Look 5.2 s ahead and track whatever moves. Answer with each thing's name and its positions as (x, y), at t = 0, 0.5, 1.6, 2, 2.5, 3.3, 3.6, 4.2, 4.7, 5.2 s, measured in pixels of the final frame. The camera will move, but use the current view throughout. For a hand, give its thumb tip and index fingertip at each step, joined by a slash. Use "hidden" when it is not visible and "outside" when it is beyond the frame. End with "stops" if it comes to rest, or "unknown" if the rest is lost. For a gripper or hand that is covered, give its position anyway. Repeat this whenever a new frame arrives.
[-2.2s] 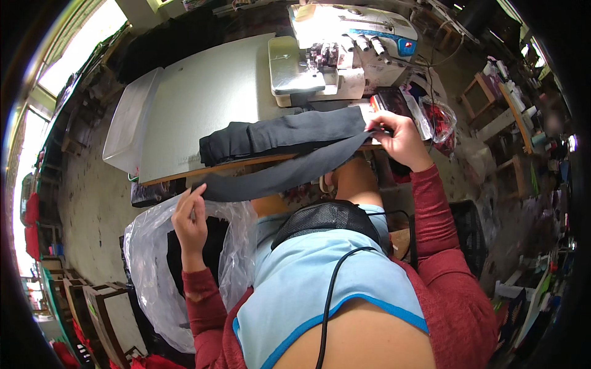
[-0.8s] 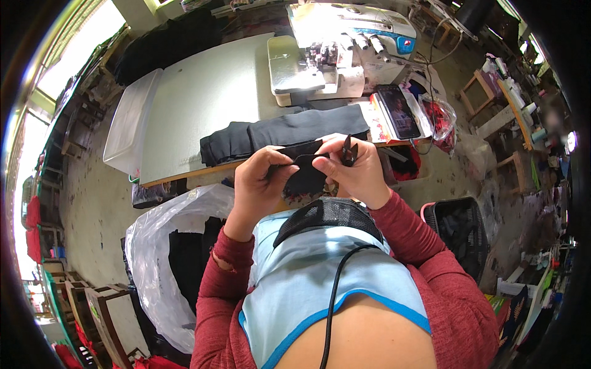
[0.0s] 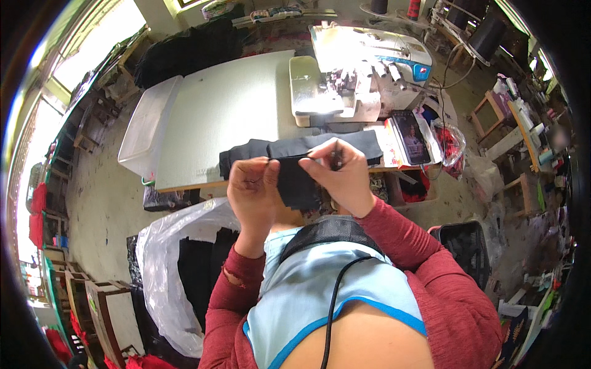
black fabric strip: (296, 183) (314, 112) (327, 128) (274, 91) (238, 115) (228, 124) stops
black fabric strip: hidden hidden hidden hidden hidden (297, 156) (297, 156) (294, 155) (308, 152) (308, 151)
thread snips: (336, 156) (329, 121) (338, 127) (333, 127) (326, 128) (372, 151) (380, 145) (257, 156) (271, 148) (280, 142)
left hand: (272, 159)/(266, 161) (316, 99)/(314, 96) (321, 115)/(322, 101) (271, 79)/(273, 75) (232, 90)/(231, 83) (226, 160)/(222, 157) (222, 159)/(219, 158) (241, 164)/(237, 160) (251, 161)/(251, 157) (256, 158)/(259, 161)
right hand: (302, 159)/(311, 154) (321, 118)/(320, 114) (340, 131)/(338, 110) (336, 115)/(337, 102) (330, 133)/(331, 118) (361, 152)/(358, 151) (374, 144)/(370, 143) (249, 166)/(252, 163) (262, 160)/(263, 159) (265, 155)/(262, 157)

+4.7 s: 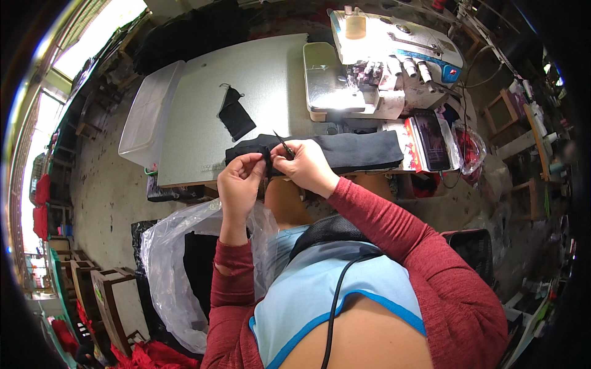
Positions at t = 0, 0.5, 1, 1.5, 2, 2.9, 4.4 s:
black fabric strip: (323, 150) (324, 150) (300, 154) (344, 152) (345, 150) (363, 166) (319, 80)
thread snips: (284, 147) (294, 141) (355, 136) (402, 134) (400, 133) (401, 141) (355, 127)
left hand: (262, 161)/(261, 156) (267, 159)/(271, 161) (235, 161)/(233, 164) (233, 156)/(229, 152) (311, 150)/(301, 154) (334, 196)/(345, 190) (329, 83)/(328, 75)
right hand: (274, 161)/(274, 159) (277, 155)/(274, 157) (314, 150)/(315, 152) (394, 138)/(400, 144) (394, 138)/(399, 142) (402, 145)/(395, 132) (356, 128)/(356, 108)

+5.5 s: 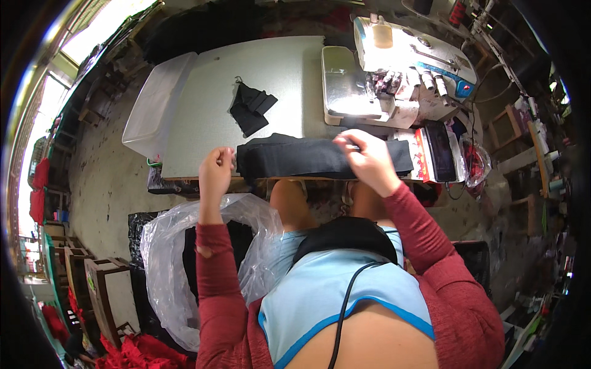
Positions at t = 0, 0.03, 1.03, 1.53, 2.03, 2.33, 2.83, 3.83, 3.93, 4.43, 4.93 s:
black fabric strip: (314, 157) (314, 157) (324, 157) (343, 157) (353, 155) (346, 155) (360, 156) (380, 171) (363, 158) (355, 118) (351, 116)
thread snips: hidden hidden (265, 159) (291, 152) (296, 148) (395, 146) (412, 147) (411, 153) (418, 145) (388, 113) (371, 133)
left hand: (231, 150)/(231, 154) (233, 153)/(232, 156) (250, 164)/(250, 167) (265, 164)/(262, 161) (258, 158)/(257, 157) (221, 165)/(221, 168) (314, 148)/(306, 152) (345, 190)/(354, 184) (326, 153)/(329, 146) (362, 133)/(366, 111) (361, 124)/(362, 102)
right hand: (339, 144)/(341, 139) (326, 146)/(328, 142) (258, 168)/(261, 165) (276, 163)/(274, 160) (283, 158)/(285, 162) (386, 153)/(386, 153) (404, 153)/(406, 148) (410, 159)/(404, 145) (408, 151)/(403, 140) (377, 118)/(379, 114) (372, 133)/(371, 107)

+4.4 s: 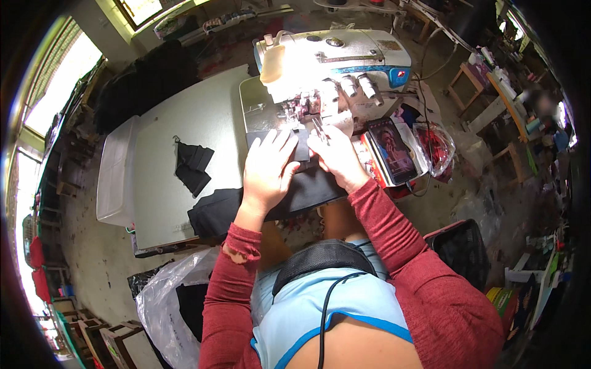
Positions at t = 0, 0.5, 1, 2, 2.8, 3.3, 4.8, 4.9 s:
black fabric strip: (291, 146) (287, 145) (249, 97) (191, 159) stops
black fabric strip: hidden hidden hidden (253, 204) (274, 196) (303, 183) (319, 188) (326, 194)
thread snips: (320, 132) (307, 160) (303, 166) (277, 172) (224, 208) (359, 161) stops
left hand: (298, 163)/(294, 139) (293, 154)/(288, 130) (253, 106)/(253, 102) (182, 209)/(181, 211) (201, 220)/(206, 215) (224, 203)/(239, 202) (298, 220)/(299, 206) (294, 234)/(305, 225)
right hand: (310, 141)/(312, 135) (309, 159)/(299, 133) (297, 168)/(299, 143) (268, 178)/(272, 161) (220, 219)/(224, 215) (351, 165)/(357, 169) (355, 165)/(352, 147) (357, 166)/(350, 152)

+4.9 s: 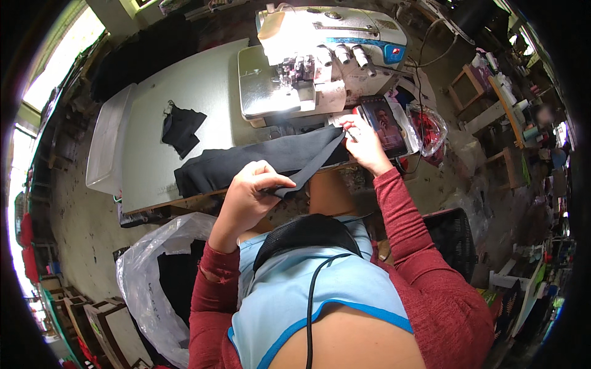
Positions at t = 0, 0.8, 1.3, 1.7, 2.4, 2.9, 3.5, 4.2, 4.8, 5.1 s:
black fabric strip: (314, 163) (285, 111) (279, 111) (264, 100) (233, 97) (187, 125) stops
black fabric strip: hidden hidden hidden hidden hidden (245, 166) (245, 166) (246, 159) (295, 152) (300, 152)
thread snips: (350, 135) (309, 97) (304, 117) (295, 126) (272, 96) (304, 133) (279, 145) (276, 154) (351, 131) (349, 134)
left hand: (278, 198)/(290, 188) (281, 123)/(284, 103) (284, 122)/(279, 97) (275, 106)/(278, 86) (219, 87)/(215, 72) (184, 175)/(182, 179) (192, 182)/(190, 187) (243, 178)/(247, 172) (256, 158)/(247, 168) (267, 151)/(251, 147)
right hand: (347, 141)/(340, 126) (299, 112)/(303, 111) (297, 119)/(297, 97) (303, 127)/(296, 105) (270, 88)/(274, 85) (296, 136)/(301, 125) (270, 153)/(275, 138) (263, 161)/(263, 163) (343, 137)/(346, 136) (342, 138)/(345, 134)

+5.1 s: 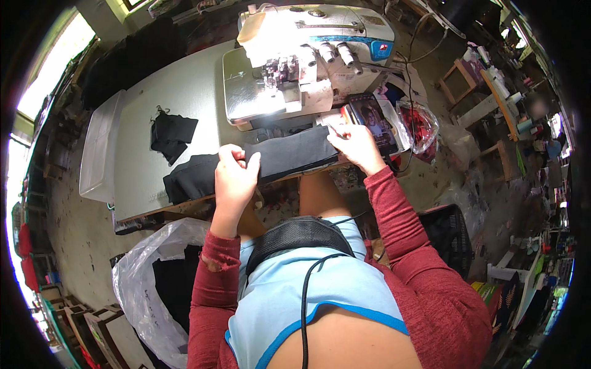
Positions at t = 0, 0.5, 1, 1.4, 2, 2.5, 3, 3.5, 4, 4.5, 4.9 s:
black fabric strip: (288, 153) (304, 165) (272, 115) (268, 108) (254, 90) (212, 89) (201, 103) (182, 124) stops
black fabric strip: hidden hidden hidden hidden hidden hidden hidden (226, 172) (226, 172) (258, 159) (243, 165)
thread snips: (338, 134) (337, 136) (297, 99) (298, 110) (282, 127) (283, 113) (261, 127) (240, 141) (240, 160) (217, 173) hidden
left hand: (254, 154)/(239, 150) (271, 198)/(274, 190) (258, 114)/(256, 96) (271, 127)/(264, 103) (254, 94)/(254, 81) (200, 104)/(197, 88) (185, 101)/(176, 82) (171, 183)/(170, 186) (184, 189)/(183, 191) (201, 183)/(199, 182) (217, 176)/(231, 172)
right hand: (331, 138)/(334, 134) (339, 144)/(328, 130) (285, 111)/(292, 110) (288, 113)/(292, 103) (289, 130)/(283, 106) (274, 113)/(274, 102) (254, 96)/(254, 88) (238, 146)/(240, 131) (238, 165)/(238, 156) (209, 180)/(209, 182) (255, 165)/(256, 168)

